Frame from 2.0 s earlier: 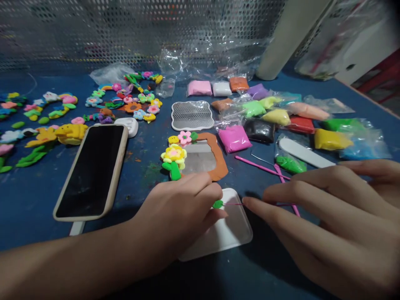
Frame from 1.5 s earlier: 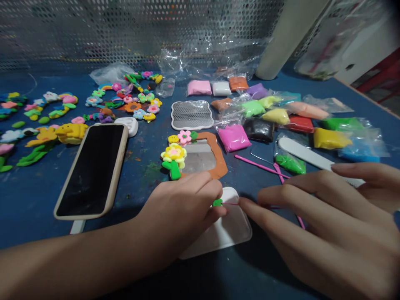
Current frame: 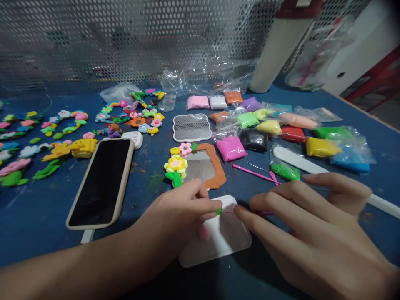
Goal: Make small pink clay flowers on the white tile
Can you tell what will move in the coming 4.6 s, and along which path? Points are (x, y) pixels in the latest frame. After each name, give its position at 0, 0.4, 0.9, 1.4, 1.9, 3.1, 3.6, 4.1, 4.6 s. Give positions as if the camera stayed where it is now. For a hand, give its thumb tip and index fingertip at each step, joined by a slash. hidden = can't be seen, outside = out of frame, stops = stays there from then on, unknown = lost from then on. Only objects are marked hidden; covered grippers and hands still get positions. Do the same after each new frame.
pink plastic clay knife: (262, 214) (252, 220) (249, 217) (264, 225) (266, 190) stops
small green clay leaf: (219, 211) (219, 212) (220, 213) (222, 220) (226, 219) (167, 122) (175, 137) hidden hidden
mirror with brown clay border and flowers: (198, 166) (198, 166) (198, 166) (198, 166) (198, 166) (198, 166) (198, 166) (202, 186) (203, 188)
left hand: (212, 206)/(215, 211) (213, 207)/(206, 216) (212, 209)/(207, 218) (214, 220)/(223, 220) (234, 233)/(228, 219) (168, 119)/(172, 128) (176, 133)/(184, 140) (173, 150)/(182, 153) (180, 156)/(184, 161)
right hand: (259, 217)/(244, 219) (257, 226)/(243, 228) (258, 226)/(243, 229) (297, 217)/(277, 238) (257, 182)/(234, 180) (200, 144)/(187, 148) (200, 138)/(187, 150) (200, 162)/(191, 155) (192, 161)/(192, 154)

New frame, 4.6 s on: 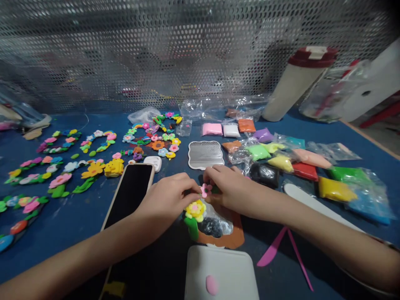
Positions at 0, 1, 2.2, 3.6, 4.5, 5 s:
left hand: (198, 194)/(202, 197) (201, 194)/(203, 197) (197, 188)/(198, 191) (194, 184)/(196, 186) (201, 231)/(205, 183) (192, 217)/(186, 182)
right hand: (208, 195)/(208, 189) (206, 193)/(207, 190) (204, 192)/(207, 193) (216, 198)/(204, 192) (251, 187)/(235, 175) (245, 234)/(243, 200)

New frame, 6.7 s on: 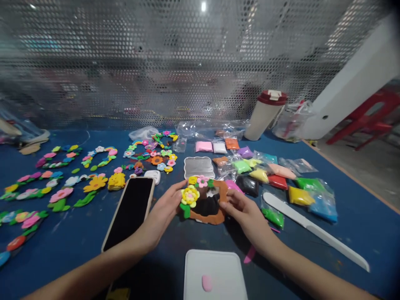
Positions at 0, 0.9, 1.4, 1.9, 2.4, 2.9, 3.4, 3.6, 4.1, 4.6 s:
mirror with brown clay border and flowers: (206, 201) (210, 210) (212, 203) (211, 204) (210, 202) (209, 202) (211, 201) (211, 199) (215, 197) (216, 200)
left hand: (183, 190)/(190, 182) (202, 227)/(198, 192) (200, 216)/(197, 188) (204, 222)/(197, 189) (203, 215)/(195, 186) (203, 220)/(197, 186) (202, 218)/(200, 193) (204, 221)/(200, 196) (197, 206)/(189, 213) (194, 206)/(182, 218)
right hand: (219, 202)/(217, 197) (226, 212)/(222, 201) (226, 207)/(223, 199) (227, 205)/(222, 198) (225, 204)/(220, 199) (223, 202)/(223, 199) (223, 201)/(223, 197) (225, 200)/(223, 196) (231, 200)/(230, 197) (229, 204)/(230, 200)

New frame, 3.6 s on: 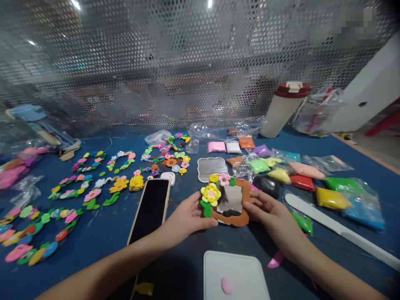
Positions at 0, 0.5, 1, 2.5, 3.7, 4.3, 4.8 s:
mirror with brown clay border and flowers: (227, 201) (231, 198) (232, 202) (231, 199) (232, 201) (231, 202) (221, 208)
left hand: (222, 222)/(217, 197) (214, 207)/(206, 214) (210, 207)/(199, 218) (221, 207)/(217, 212) (219, 209)/(216, 216) (219, 209)/(217, 216) (207, 203)/(204, 186)
right hand: (243, 202)/(241, 197) (249, 203)/(249, 199) (248, 207)/(248, 202) (254, 202)/(253, 198) (254, 204)/(255, 200) (252, 203)/(251, 198) (237, 211)/(231, 191)

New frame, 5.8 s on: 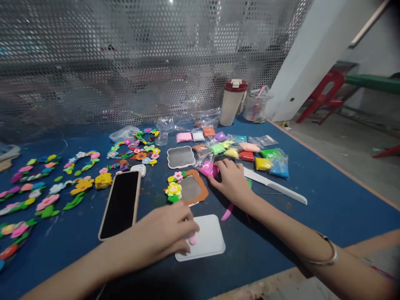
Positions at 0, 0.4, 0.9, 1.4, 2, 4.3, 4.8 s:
small piece of pink clay: (193, 238) (195, 238) (199, 238) (186, 208) (193, 220) (197, 206) (196, 206)
left hand: (191, 243)/(191, 239) (193, 236)/(195, 241) (208, 235)/(209, 231) (195, 198)/(193, 208) (189, 211)/(204, 206) unknown
right hand: (210, 174)/(213, 169) (214, 172)/(214, 165) (213, 176)/(211, 168) (206, 198)/(207, 203) (193, 231)/(194, 223) (199, 205)/(197, 207) (198, 206)/(196, 207)

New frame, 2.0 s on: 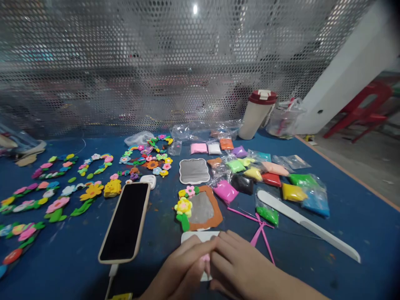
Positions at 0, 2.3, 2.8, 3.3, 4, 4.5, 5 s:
small piece of pink clay: (206, 261) (212, 243) (211, 243) hidden hidden hidden hidden
right hand: (206, 280)/(208, 266) (216, 246)/(213, 247) (215, 247)/(212, 246) (211, 251)/(204, 246) (260, 194)/(248, 191) (267, 181)/(268, 176) (259, 183)/(266, 177)

